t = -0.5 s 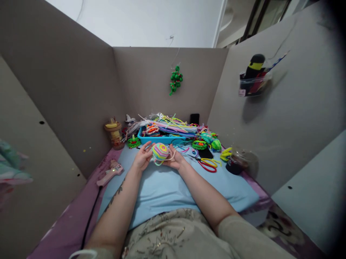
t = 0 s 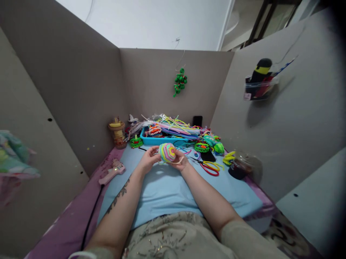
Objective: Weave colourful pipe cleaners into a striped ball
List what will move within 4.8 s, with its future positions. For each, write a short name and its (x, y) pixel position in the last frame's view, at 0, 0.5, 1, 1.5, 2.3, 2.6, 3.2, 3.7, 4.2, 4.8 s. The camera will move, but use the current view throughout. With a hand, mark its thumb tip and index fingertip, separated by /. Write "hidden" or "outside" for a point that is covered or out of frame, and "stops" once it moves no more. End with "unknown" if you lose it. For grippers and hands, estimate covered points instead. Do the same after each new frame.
striped woven pipe-cleaner ball: (167, 153) (167, 153) (167, 153) (166, 152) (164, 157) (159, 152) (165, 157) (163, 155) stops
left hand: (161, 154)/(160, 147) (161, 152)/(160, 150) (160, 153)/(159, 151) (156, 150)/(156, 149) (168, 166)/(165, 147) (165, 159)/(157, 145) (167, 165)/(167, 150) (167, 164)/(163, 148) (165, 159)/(159, 146) (165, 161)/(161, 147)

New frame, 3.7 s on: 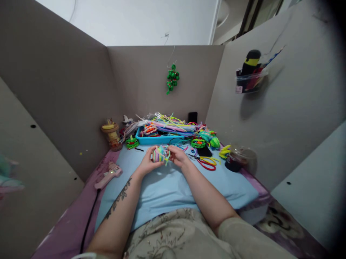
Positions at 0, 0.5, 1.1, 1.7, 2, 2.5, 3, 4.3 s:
striped woven pipe-cleaner ball: (159, 155) (156, 151) (157, 153) (159, 154) (158, 154) (159, 156) (159, 158) (161, 161)
left hand: (163, 163)/(159, 148) (161, 158)/(155, 145) (162, 160)/(156, 147) (163, 161)/(158, 147) (161, 158)/(158, 146) (160, 156)/(159, 149) (162, 158)/(161, 151) (161, 162)/(163, 151)
right hand: (167, 148)/(168, 149) (163, 153)/(165, 148) (163, 152)/(163, 151) (164, 150)/(163, 149) (167, 153)/(161, 151) (164, 155)/(163, 156) (164, 154)/(164, 154) (165, 154)/(165, 153)

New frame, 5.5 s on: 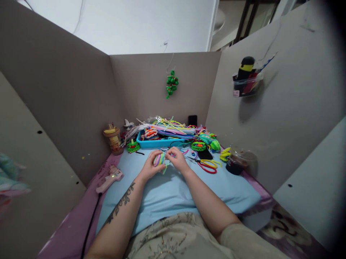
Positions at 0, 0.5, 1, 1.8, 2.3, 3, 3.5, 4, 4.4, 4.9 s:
left hand: (165, 166)/(162, 153) (166, 166)/(163, 153) (166, 167)/(162, 153) (164, 164)/(160, 152) (166, 168)/(165, 156) (164, 163)/(157, 148) (166, 166)/(160, 150) (166, 166)/(160, 150) (167, 170)/(162, 153) (168, 172)/(166, 154)

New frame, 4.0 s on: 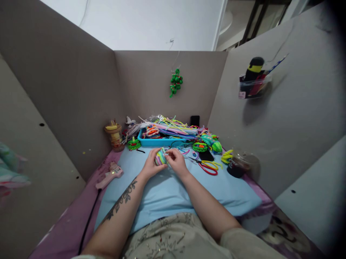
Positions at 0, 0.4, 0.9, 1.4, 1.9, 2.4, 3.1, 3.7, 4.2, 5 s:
left hand: (167, 166)/(162, 149) (167, 169)/(163, 151) (168, 171)/(167, 153) (167, 169)/(165, 152) (164, 161)/(157, 148) (158, 155)/(158, 156) (162, 160)/(157, 160) (162, 161)/(157, 159) (159, 158)/(155, 156) (156, 159)/(154, 154)
right hand: (166, 156)/(165, 154) (167, 156)/(167, 157) (168, 158)/(166, 162) (169, 154)/(167, 157) (164, 156)/(164, 158) (165, 158)/(165, 160) (167, 160)/(167, 160) (167, 161)/(163, 163) (175, 152)/(173, 146) (171, 154)/(170, 153)

